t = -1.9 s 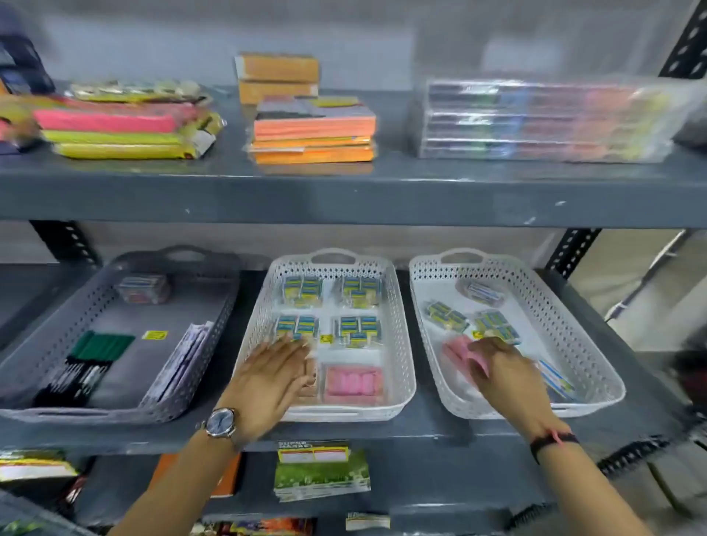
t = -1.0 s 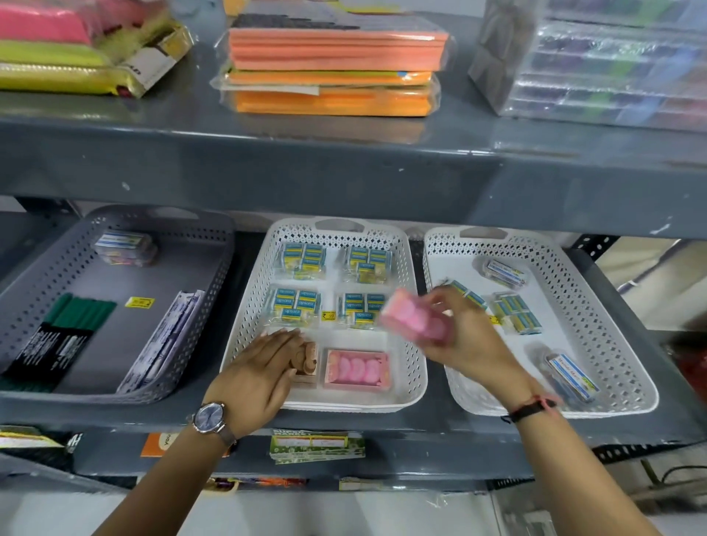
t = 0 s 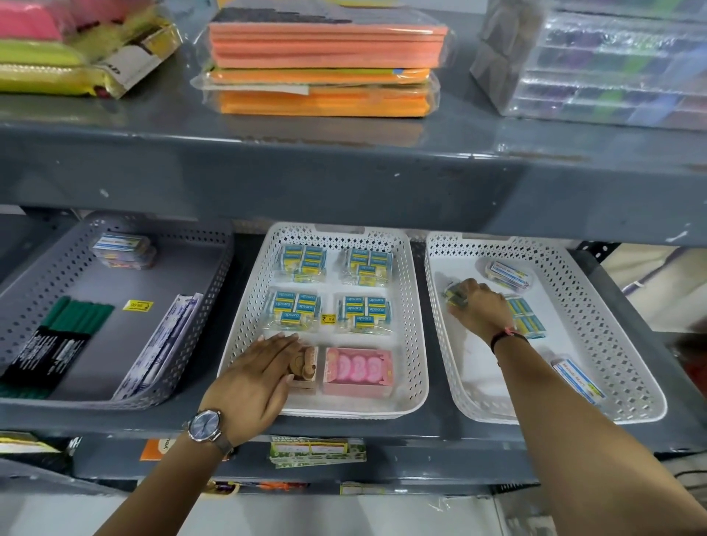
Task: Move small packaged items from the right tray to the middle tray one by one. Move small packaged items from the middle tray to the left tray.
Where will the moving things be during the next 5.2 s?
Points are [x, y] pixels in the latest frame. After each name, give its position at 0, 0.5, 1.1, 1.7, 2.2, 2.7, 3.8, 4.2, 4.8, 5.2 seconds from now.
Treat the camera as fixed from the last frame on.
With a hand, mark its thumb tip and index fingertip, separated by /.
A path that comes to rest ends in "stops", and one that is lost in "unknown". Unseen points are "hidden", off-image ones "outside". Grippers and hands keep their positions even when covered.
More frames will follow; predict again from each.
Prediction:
blue and yellow eraser pack: [456, 294] [362, 293] [371, 312] stops
blue and yellow eraser pack: [525, 317] [525, 317] [474, 286] [420, 252] [294, 306] stops
small clear box of erasers: [577, 381] [577, 381] [577, 381] [577, 381] [577, 381] [571, 381] [236, 249] [178, 246] [200, 263] [200, 263]
small clear box of erasers: [507, 275] [507, 275] [507, 275] [507, 275] [507, 275] [507, 275] [507, 275] [507, 275] [507, 275] [494, 270]
left hand: [291, 361]/[292, 347] [290, 362]/[291, 351] [290, 363]/[293, 348] [289, 362]/[291, 351] [289, 364]/[295, 347] [291, 377]/[289, 363] [138, 370]/[149, 344] [91, 385]/[115, 371] [141, 370]/[170, 357] [286, 379]/[295, 364]
right hand: [453, 299]/[467, 290] [366, 314]/[363, 282] [494, 298]/[510, 287] [413, 264]/[432, 252] [301, 320]/[300, 300] [547, 397]/[576, 364] [221, 270]/[221, 232] [174, 258]/[183, 225] [259, 236]/[264, 230] [490, 283]/[499, 267]

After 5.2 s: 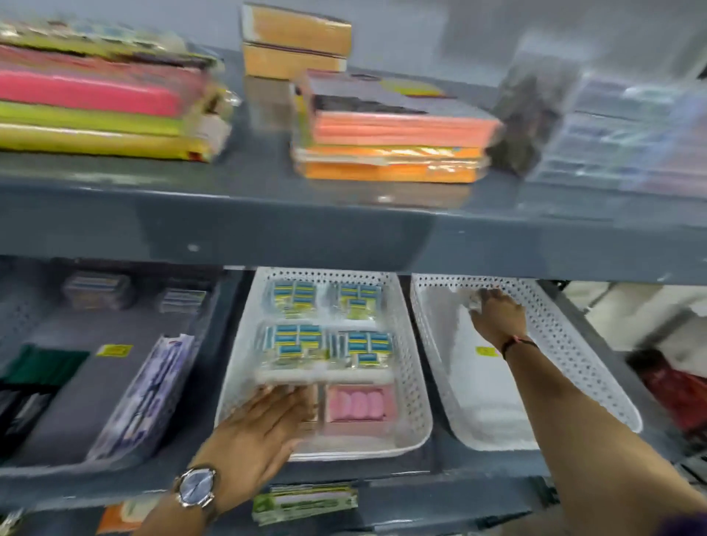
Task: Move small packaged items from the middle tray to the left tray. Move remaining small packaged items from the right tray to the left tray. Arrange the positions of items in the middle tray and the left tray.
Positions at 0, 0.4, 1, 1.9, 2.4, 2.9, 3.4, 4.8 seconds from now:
small clear box of erasers: [474, 300] [481, 303] [365, 261] [184, 291] [176, 294] [187, 292] [183, 292] [171, 293]
left hand: [296, 420]/[300, 404] [295, 422]/[294, 397] [165, 446]/[173, 419] [160, 474]/[166, 419] [124, 317]/[127, 307] [151, 273]/[152, 289] [131, 268]/[155, 286] [281, 361]/[292, 315]
right hand: [476, 313]/[482, 297] [479, 311]/[493, 304] [320, 261]/[339, 264] [180, 311]/[184, 283] [176, 284]/[163, 286] [184, 284]/[172, 285] [185, 290]/[191, 295] [304, 360]/[291, 318]

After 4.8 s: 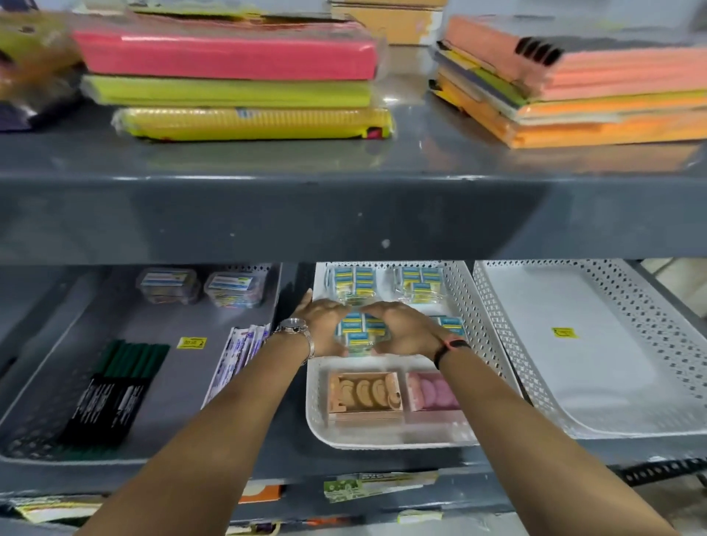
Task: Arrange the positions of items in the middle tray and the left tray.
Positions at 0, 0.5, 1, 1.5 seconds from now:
blue and yellow eraser pack: [446, 325] [436, 332] [431, 330] [428, 330]
left hand: [350, 349]/[354, 302] [386, 333]/[390, 289] [431, 353]/[424, 305] [436, 349]/[433, 314]
right hand: [374, 348]/[355, 306] [458, 354]/[440, 302] [453, 352]/[433, 309] [459, 356]/[442, 319]

